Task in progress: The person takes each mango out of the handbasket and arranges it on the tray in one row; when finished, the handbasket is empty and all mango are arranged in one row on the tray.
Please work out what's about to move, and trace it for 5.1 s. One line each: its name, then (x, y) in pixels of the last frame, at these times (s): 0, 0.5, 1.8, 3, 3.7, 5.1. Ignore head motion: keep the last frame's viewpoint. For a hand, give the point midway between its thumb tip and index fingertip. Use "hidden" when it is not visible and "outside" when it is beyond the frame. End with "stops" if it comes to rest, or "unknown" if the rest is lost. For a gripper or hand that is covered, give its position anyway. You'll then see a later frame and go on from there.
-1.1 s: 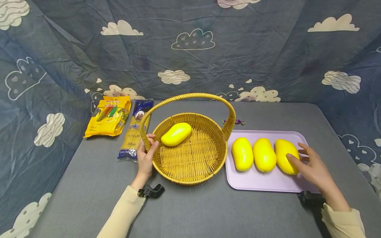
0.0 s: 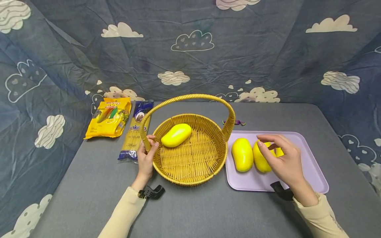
yellow mango: (177, 136) (177, 136) (177, 136) (176, 139) (176, 141) (177, 146)
right hand: (263, 141) (235, 140) (189, 126) (184, 129) (180, 132) (179, 138)

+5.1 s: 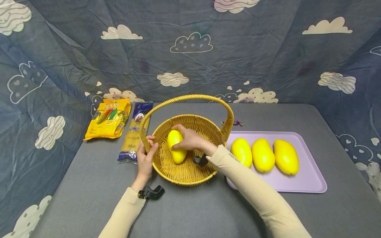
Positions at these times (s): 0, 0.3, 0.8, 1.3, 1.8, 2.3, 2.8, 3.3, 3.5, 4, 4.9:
yellow mango: (177, 147) (179, 150) (183, 152) (184, 150) (187, 147) (198, 147) (219, 146) (260, 139) (275, 136) (308, 136) (308, 152)
right hand: (178, 138) (179, 142) (182, 144) (184, 140) (190, 137) (202, 140) (228, 142) (270, 134) (288, 132) (317, 136) (319, 149)

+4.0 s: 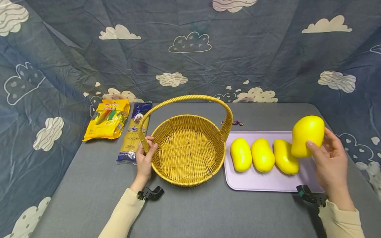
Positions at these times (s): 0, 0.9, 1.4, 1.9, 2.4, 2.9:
yellow mango: (307, 136) (308, 152) (305, 153) stops
right hand: (317, 135) (319, 149) (318, 151) (315, 151) (319, 150) (321, 152)

